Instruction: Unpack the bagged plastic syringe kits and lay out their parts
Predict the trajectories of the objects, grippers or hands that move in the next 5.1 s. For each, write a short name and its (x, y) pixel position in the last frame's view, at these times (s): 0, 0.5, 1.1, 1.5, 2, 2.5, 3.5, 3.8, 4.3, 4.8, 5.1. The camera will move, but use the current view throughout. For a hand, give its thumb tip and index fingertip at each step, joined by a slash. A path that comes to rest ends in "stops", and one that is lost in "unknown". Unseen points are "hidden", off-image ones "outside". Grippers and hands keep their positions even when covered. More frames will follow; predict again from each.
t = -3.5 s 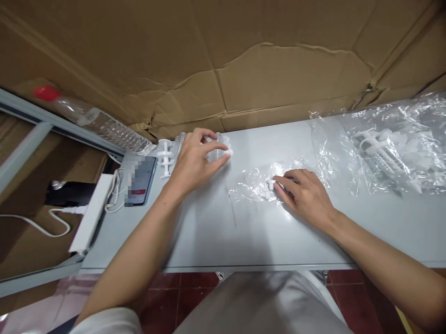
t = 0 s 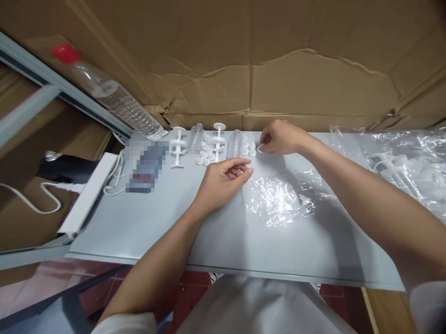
clear plastic bag: (286, 197) (286, 197) (293, 194) (295, 193) (295, 193) (286, 194) (296, 201) (282, 218) (312, 188) (306, 191) (309, 196)
empty clear plastic bag: (346, 153) (346, 153) (346, 153) (346, 153) (346, 153) (346, 153) (346, 153) (346, 153) (303, 121) (298, 124) (310, 167)
small white nozzle: (304, 199) (304, 199) (307, 195) (288, 195) (270, 193) (250, 150) (249, 161) stops
left hand: (253, 171)/(251, 164) (239, 197)/(240, 204) (265, 207)/(270, 208) (275, 200)/(280, 205) (269, 196)/(269, 195) (247, 155)/(250, 148) (264, 201)/(262, 180) (254, 200)/(248, 199) (251, 167)/(236, 133) (281, 172)/(272, 157) (304, 212)/(288, 194)
right hand: (266, 149)/(264, 148) (289, 158)/(286, 150) (314, 195)/(304, 181) (300, 197)/(295, 192) (289, 198)/(284, 192) (291, 198)/(286, 194) (291, 223)/(288, 212) (303, 242)/(308, 222) (319, 223)/(323, 208) (343, 216)/(340, 201) (344, 219)/(341, 205)

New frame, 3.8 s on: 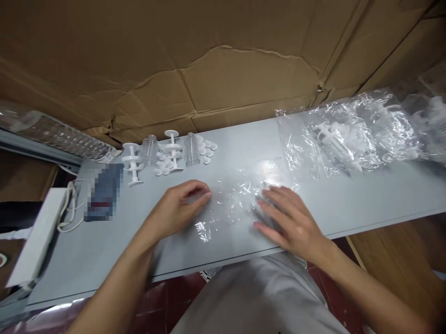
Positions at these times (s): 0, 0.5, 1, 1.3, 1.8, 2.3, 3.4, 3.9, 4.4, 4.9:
clear plastic bag: (237, 204) (264, 170) (263, 174) (263, 178) (259, 180) (264, 181) hidden (365, 123) (326, 135) (326, 135)
empty clear plastic bag: (298, 144) (224, 111) (226, 115) (256, 151) (247, 155) (255, 152) hidden (351, 107) (312, 126) (312, 126)
clear bag of syringe parts: (338, 146) (338, 146) (338, 146) (338, 146) (338, 146) (338, 146) (346, 144) (294, 158) (279, 179) (287, 171)
clear syringe barrel: (337, 148) (337, 148) (337, 148) (337, 148) (337, 148) (337, 148) (347, 151) (298, 165) (283, 184) (293, 176)
white syringe plunger: (323, 132) (323, 132) (323, 132) (323, 132) (323, 132) (323, 132) (327, 135) (283, 146) (269, 165) (273, 162)
left hand: (212, 194)/(209, 196) (188, 164)/(170, 136) (220, 162)/(216, 151) (254, 192)/(247, 181) (260, 213)/(244, 185) (260, 174)/(253, 169) (334, 144)/(321, 144) (283, 156)/(279, 159) (269, 175)/(266, 179) (255, 184)/(251, 179)
right hand: (264, 219)/(261, 201) (276, 199)/(278, 185) (295, 188)/(292, 175) (295, 189)/(294, 178) (286, 195)/(291, 182) (300, 195)/(305, 183) unknown

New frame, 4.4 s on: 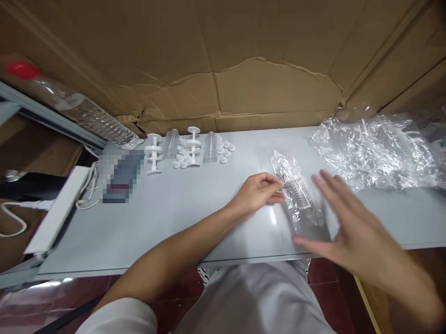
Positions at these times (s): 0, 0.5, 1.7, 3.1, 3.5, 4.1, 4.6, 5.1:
clear bag of syringe parts: (294, 187) (301, 181) (274, 180) (281, 184) (290, 179) (282, 188) stops
clear syringe barrel: (297, 193) (306, 186) (291, 179) (286, 171) (239, 169) (248, 164) (246, 181) (238, 174)
white syringe plunger: (284, 173) (286, 170) (273, 177) (261, 169) (204, 170) (216, 170) (220, 191) (210, 178)
white syringe tip cap: hidden hidden hidden (306, 172) (261, 171) (274, 161) (264, 171) (259, 164)
left hand: (283, 183)/(279, 186) (270, 189)/(265, 184) (240, 187)/(240, 183) (249, 167)/(244, 165) (192, 168)/(185, 164) (216, 165)/(215, 159) (232, 175)/(236, 193) (226, 179)/(230, 177)
right hand: (301, 235)/(316, 177) (327, 193)/(324, 186) (282, 193)/(285, 164) (299, 174)/(298, 160) (309, 168)/(305, 170) (266, 137)/(291, 166) (265, 152)/(285, 176) (258, 153)/(271, 175)

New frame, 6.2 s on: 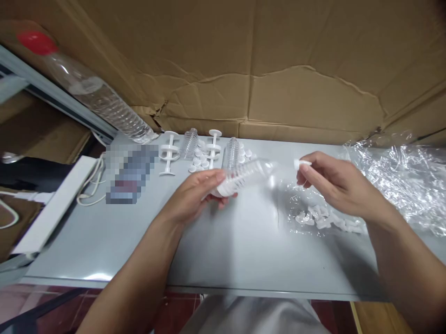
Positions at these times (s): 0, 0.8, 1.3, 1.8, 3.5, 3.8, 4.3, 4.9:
clear syringe barrel: (249, 174) (213, 140) (221, 146) (272, 186) (276, 163) (274, 163) (275, 164) (279, 164)
white syringe plunger: (220, 188) (188, 168) (196, 165) (243, 197) (265, 155) (261, 155) (263, 156) (274, 162)
white syringe tip cap: (301, 165) (269, 145) (269, 146) (269, 146) hidden hidden hidden hidden
left hand: (225, 171)/(231, 183) (192, 148)/(203, 156) (208, 156)/(211, 156) (263, 200)/(255, 182) (275, 134)/(262, 138) (272, 137)/(260, 140) (269, 132)/(259, 136) (274, 160)/(264, 158)
right hand: (298, 166)/(300, 176) (271, 149)/(278, 152) (265, 134)/(283, 151) (280, 180)/(279, 182) (269, 158)/(282, 160) (268, 157)/(280, 160) (268, 151)/(278, 157) (288, 151)/(292, 159)

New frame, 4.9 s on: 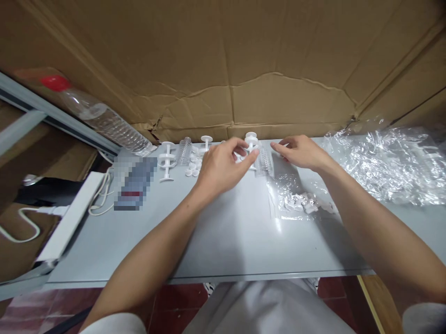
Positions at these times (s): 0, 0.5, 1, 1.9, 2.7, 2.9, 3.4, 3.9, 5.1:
clear bag of syringe parts: (300, 199) (305, 201) (297, 212) (294, 219) (294, 219) (294, 219) (294, 219) (296, 216) (292, 212)
left hand: (256, 154)/(249, 154) (276, 212)/(273, 217) (274, 227)/(271, 220) (259, 150)/(259, 148) (272, 144)/(271, 142) (273, 138)/(268, 138) (244, 200)/(242, 200) (268, 223)/(269, 222) (260, 211)/(258, 206)
right hand: (271, 147)/(278, 153) (312, 203)/(307, 197) (308, 214)/(294, 202) (264, 169)/(264, 160) (258, 170)/(263, 156) (257, 172)/(269, 149) (271, 175)/(285, 150) (301, 205)/(296, 198) (292, 205)/(295, 198)

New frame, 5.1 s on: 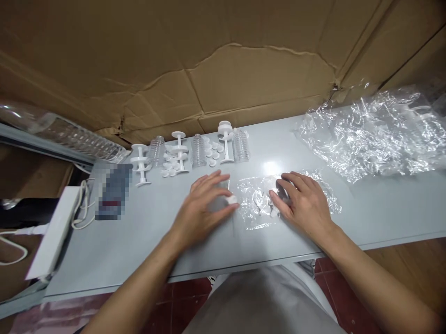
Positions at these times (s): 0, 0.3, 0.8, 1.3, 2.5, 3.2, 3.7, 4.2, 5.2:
small white nozzle: (232, 199) (248, 128) (260, 141) hidden (247, 135) stops
small white nozzle: hidden hidden hidden hidden hidden (252, 208) (242, 156) (245, 152) (251, 147)
left hand: (237, 204)/(236, 198) (257, 138)/(253, 131) (259, 150)/(260, 145) (248, 142)/(250, 143) (246, 209)/(247, 203) (254, 212)/(255, 209) (235, 159)/(237, 158) unknown

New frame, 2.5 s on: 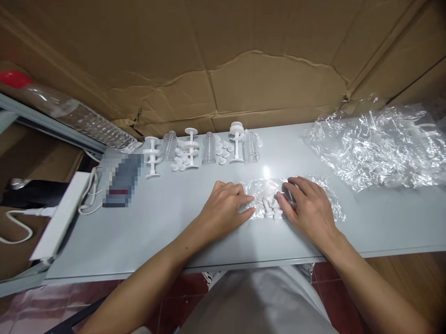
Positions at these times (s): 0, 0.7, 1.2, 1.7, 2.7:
small white nozzle: hidden (258, 208) (255, 156) (258, 153) (262, 148)
left hand: (251, 209)/(253, 203) (260, 212)/(260, 210) (248, 158)/(250, 158) unknown

